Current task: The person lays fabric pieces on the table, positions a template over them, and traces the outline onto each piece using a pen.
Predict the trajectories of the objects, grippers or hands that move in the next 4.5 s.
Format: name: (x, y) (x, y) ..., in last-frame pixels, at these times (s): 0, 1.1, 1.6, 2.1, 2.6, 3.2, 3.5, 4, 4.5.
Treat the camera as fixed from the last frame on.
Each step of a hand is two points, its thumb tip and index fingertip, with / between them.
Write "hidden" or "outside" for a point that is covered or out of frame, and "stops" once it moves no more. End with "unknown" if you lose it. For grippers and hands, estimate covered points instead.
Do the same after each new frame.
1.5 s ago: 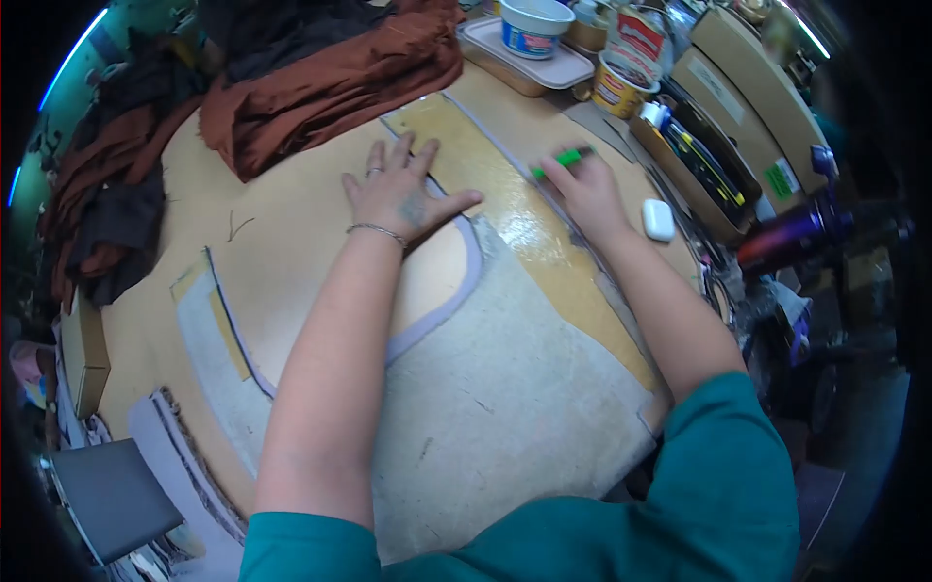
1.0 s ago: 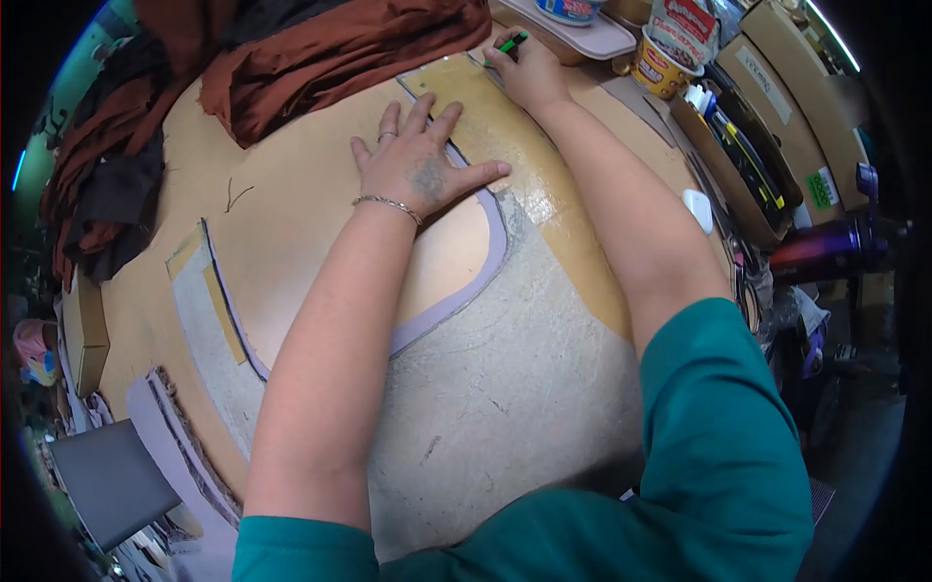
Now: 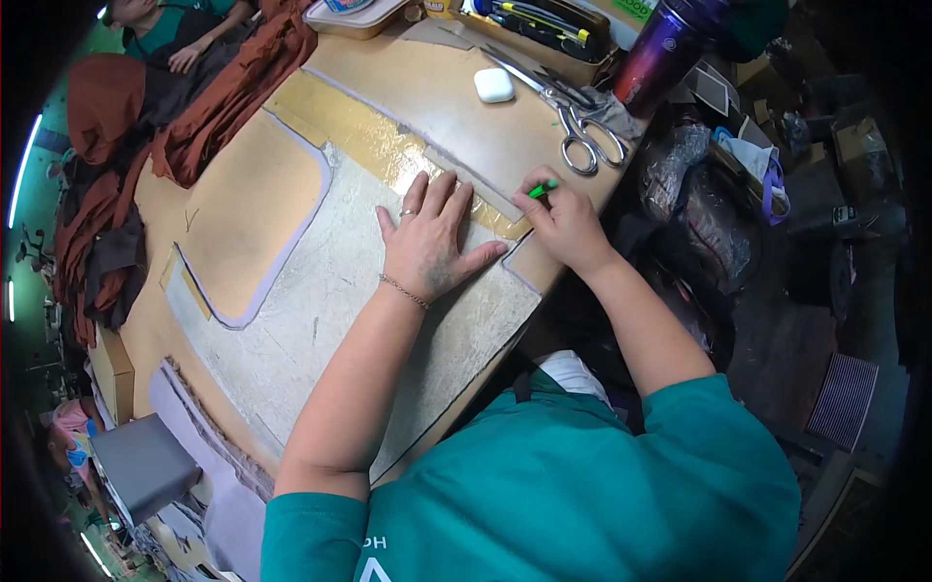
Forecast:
green pen: (539, 191) (527, 223) (506, 157) (531, 204) hidden hidden hidden (489, 142) (461, 116)
grey U-shaped template with yellow tape: (338, 298) (338, 298) (338, 298) (353, 376) (436, 267) outside outside outside outside
lavender U-shaped fabric piece: (284, 259) (284, 259) (284, 259) (284, 259) (284, 259) (284, 259) (350, 328) (352, 326) outside
left hand: (500, 251)/(463, 187) (488, 241)/(465, 190) (295, 301)/(265, 288) (233, 441)/(236, 431) (192, 406)/(184, 378) (280, 431)/(239, 437) (272, 432)/(253, 443) (241, 424)/(243, 408) outside
right hand: (510, 190)/(522, 184) (511, 243)/(518, 230) (500, 166)/(498, 158) (500, 224)/(514, 209) (741, 203)/(721, 158) (802, 71)/(781, 68) (797, 73)/(771, 57) (464, 152)/(478, 146) (445, 134)/(463, 126)

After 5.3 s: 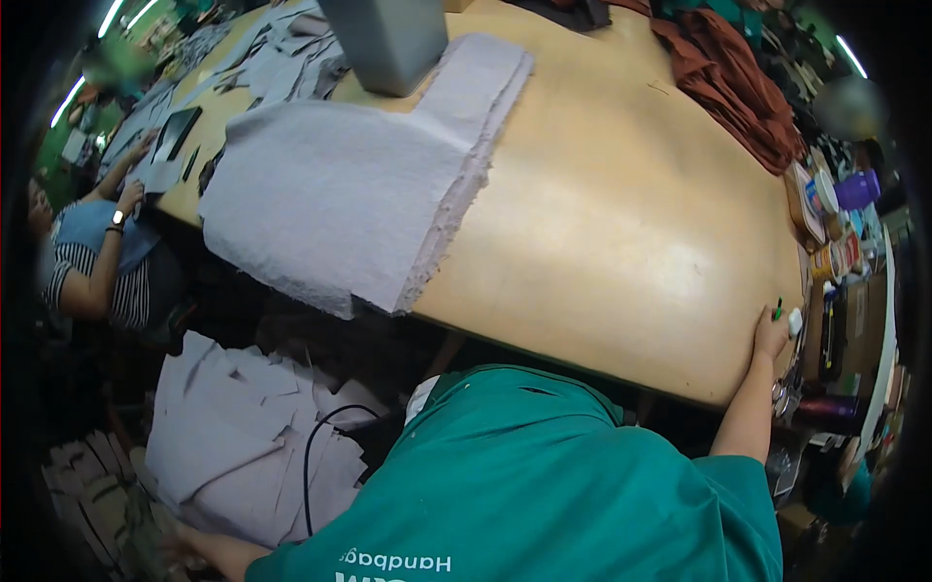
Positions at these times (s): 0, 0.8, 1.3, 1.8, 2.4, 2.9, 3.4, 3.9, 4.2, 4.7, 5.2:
green pen: (778, 310) (775, 310) (775, 311) (776, 311) (777, 313) (753, 323) (740, 363) (796, 417) (854, 273) (880, 256) (771, 348)
lavender U-shaped fabric piece: hidden (312, 167) (307, 151) (296, 148) (295, 149) (635, 216) (640, 284) (676, 330) (721, 198) (752, 133) (656, 288)
left hand: (139, 501)/(141, 515) (475, 99)/(462, 102) (478, 96)/(456, 102) (421, 75)/(415, 74) (169, 57)/(165, 46) (809, 240)/(813, 211) (537, 181)/(506, 145) (592, 229)/(585, 195) (619, 52)/(615, 38) outside (546, 207)/(548, 191)
right hand: (769, 305)/(771, 314) (769, 303)/(771, 311) (770, 303)/(770, 312) (770, 302)/(770, 310) (770, 304)/(770, 313) (771, 312)/(758, 306) (723, 356)/(744, 348) (780, 409)/(787, 402) (841, 256)/(837, 245) (864, 236)/(863, 230) (757, 346)/(758, 345)

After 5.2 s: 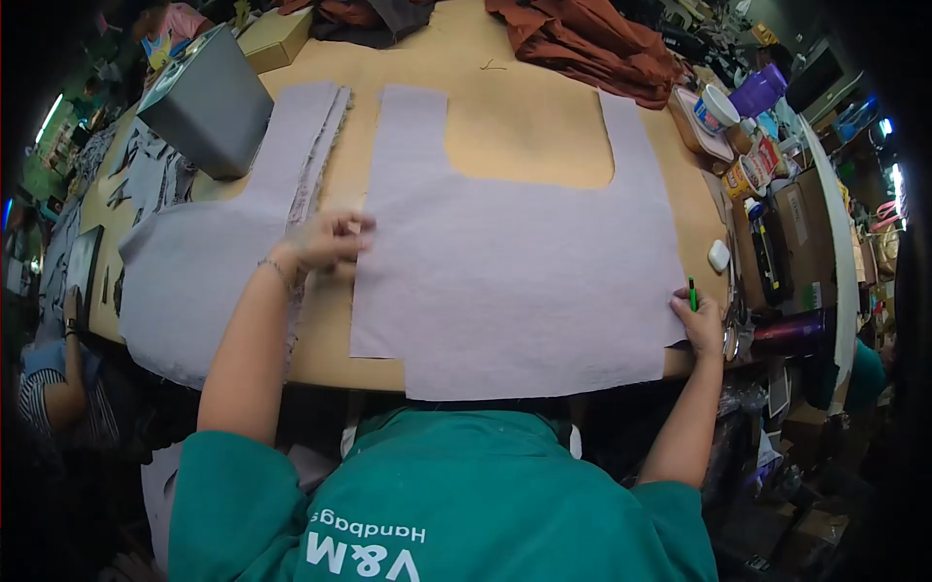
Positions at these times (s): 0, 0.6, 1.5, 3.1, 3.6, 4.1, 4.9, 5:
green pen: (693, 297) (689, 303) (687, 296) hidden (813, 375) (684, 267) stops
grey U-shaped template with yellow tape: (842, 255) (842, 255) (842, 255) (873, 296) (583, 281) (520, 270) stops
lavender U-shaped fabric piece: (521, 284) (524, 273) (520, 280) (527, 171) stops
left hand: (366, 249)/(372, 228) (428, 71)/(434, 56) (364, 233)/(350, 195) (450, 195)/(423, 164) (325, 155)/(385, 142) (373, 228)/(366, 203) (369, 237)/(347, 231) (369, 235)/(347, 226)
right hand: (674, 300)/(677, 298) (672, 298)/(680, 298) (668, 299)/(682, 289) (857, 465)/(859, 446) (787, 369)/(790, 352) (667, 268)/(674, 261) stops

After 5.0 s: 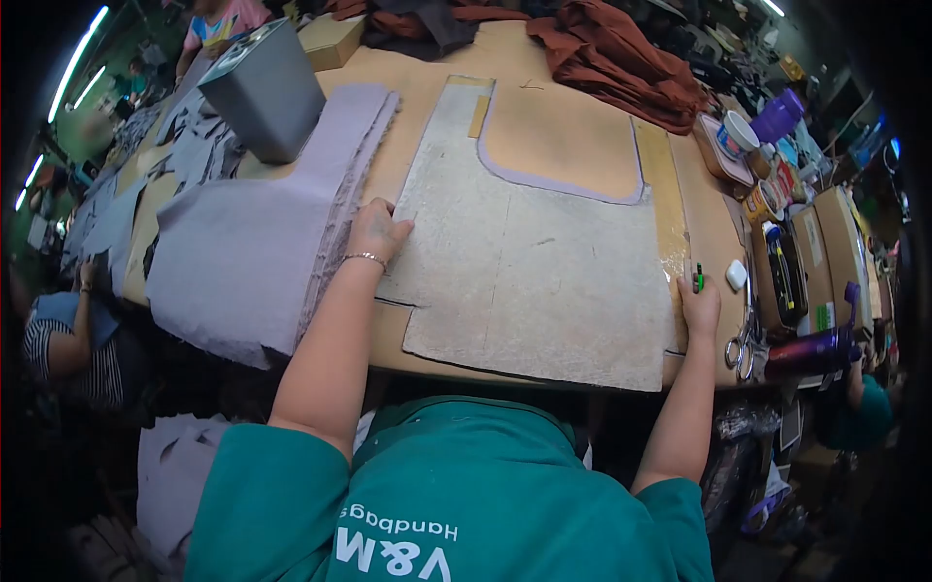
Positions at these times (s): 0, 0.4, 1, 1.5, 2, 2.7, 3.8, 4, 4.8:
left hand: (408, 225)/(388, 216) (411, 226)/(388, 211) (417, 223)/(392, 206) (410, 204)/(383, 185) (409, 207)/(391, 191) stops

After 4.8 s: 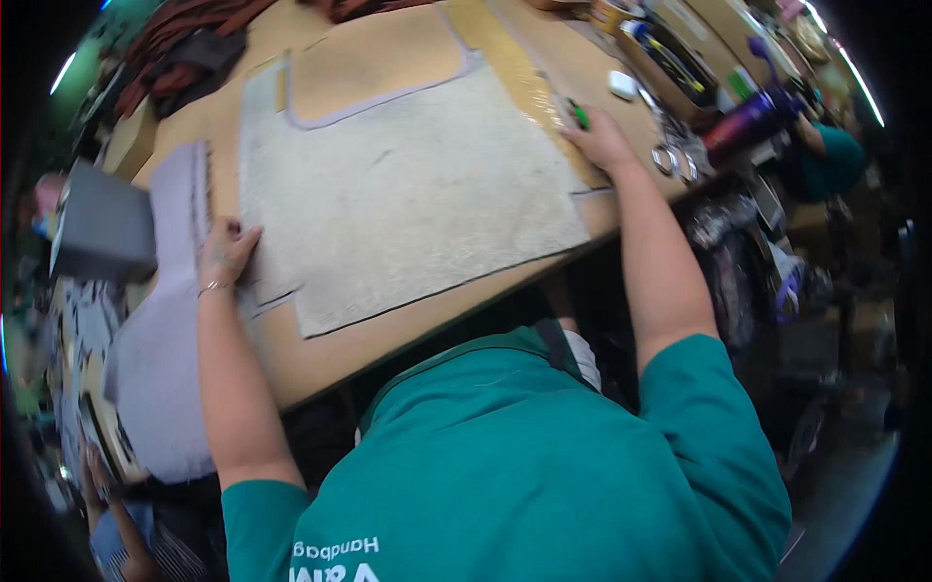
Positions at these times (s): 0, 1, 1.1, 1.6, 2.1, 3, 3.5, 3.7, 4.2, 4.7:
green pen: (580, 116) (258, 270) (254, 275) (250, 283) (451, 164) (618, 170) (653, 173) (639, 183) (364, 146) (223, 266)
left hand: (259, 229)/(238, 227) (257, 294)/(232, 228) (257, 293)/(233, 227) (258, 293)/(232, 229) (275, 276)/(252, 212) (551, 238)/(553, 200) (542, 221)/(540, 189) (439, 166)/(432, 137) (351, 172)/(327, 140) (352, 174)/(320, 144)
right hand: (561, 132)/(574, 115) (251, 293)/(257, 282) (247, 297)/(254, 287) (247, 303)/(252, 291) (434, 166)/(440, 164) (591, 177)/(598, 177) (641, 167)/(643, 169) (635, 173)/(630, 176) (354, 162)/(361, 151) (231, 287)/(230, 275)

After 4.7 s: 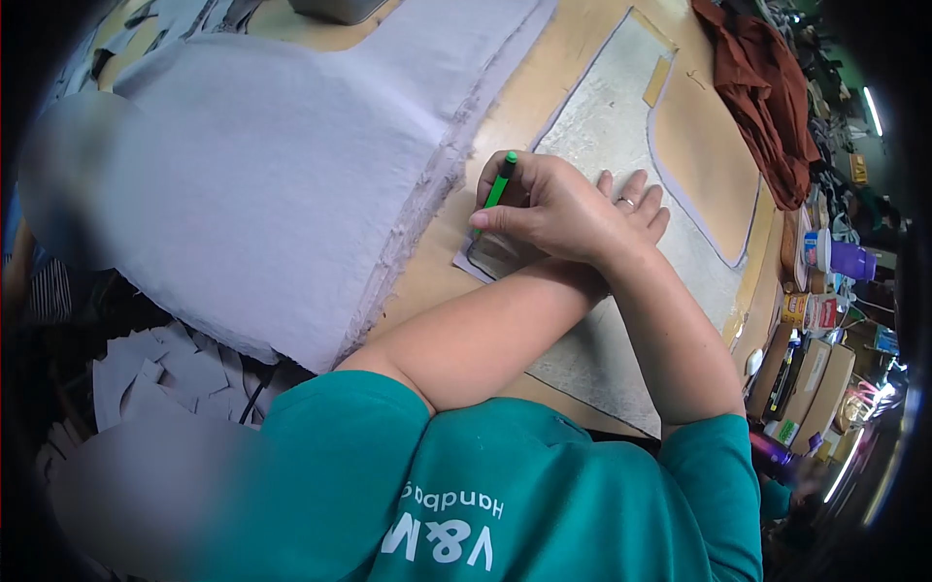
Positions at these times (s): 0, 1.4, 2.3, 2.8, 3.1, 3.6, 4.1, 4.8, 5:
green pen: (498, 188) (669, 10) (496, 187) (644, 19) (677, 16) (706, 64) (675, 117) (771, 210) (777, 166)
left hand: (653, 268)/(662, 208) (660, 267)/(666, 209) (656, 255)/(659, 206) (659, 266)/(665, 210) (661, 267)/(668, 208) (680, 89)/(678, 73) (658, 68)/(659, 55) unknown
right hand: (481, 221)/(493, 206) outside/(649, 4) (479, 216)/(489, 200) (624, 18)/(633, 17) (671, 9)/(677, 13) (695, 56)/(699, 62) (667, 116)/(677, 112) (761, 208)/(764, 209) (767, 156)/(771, 160)

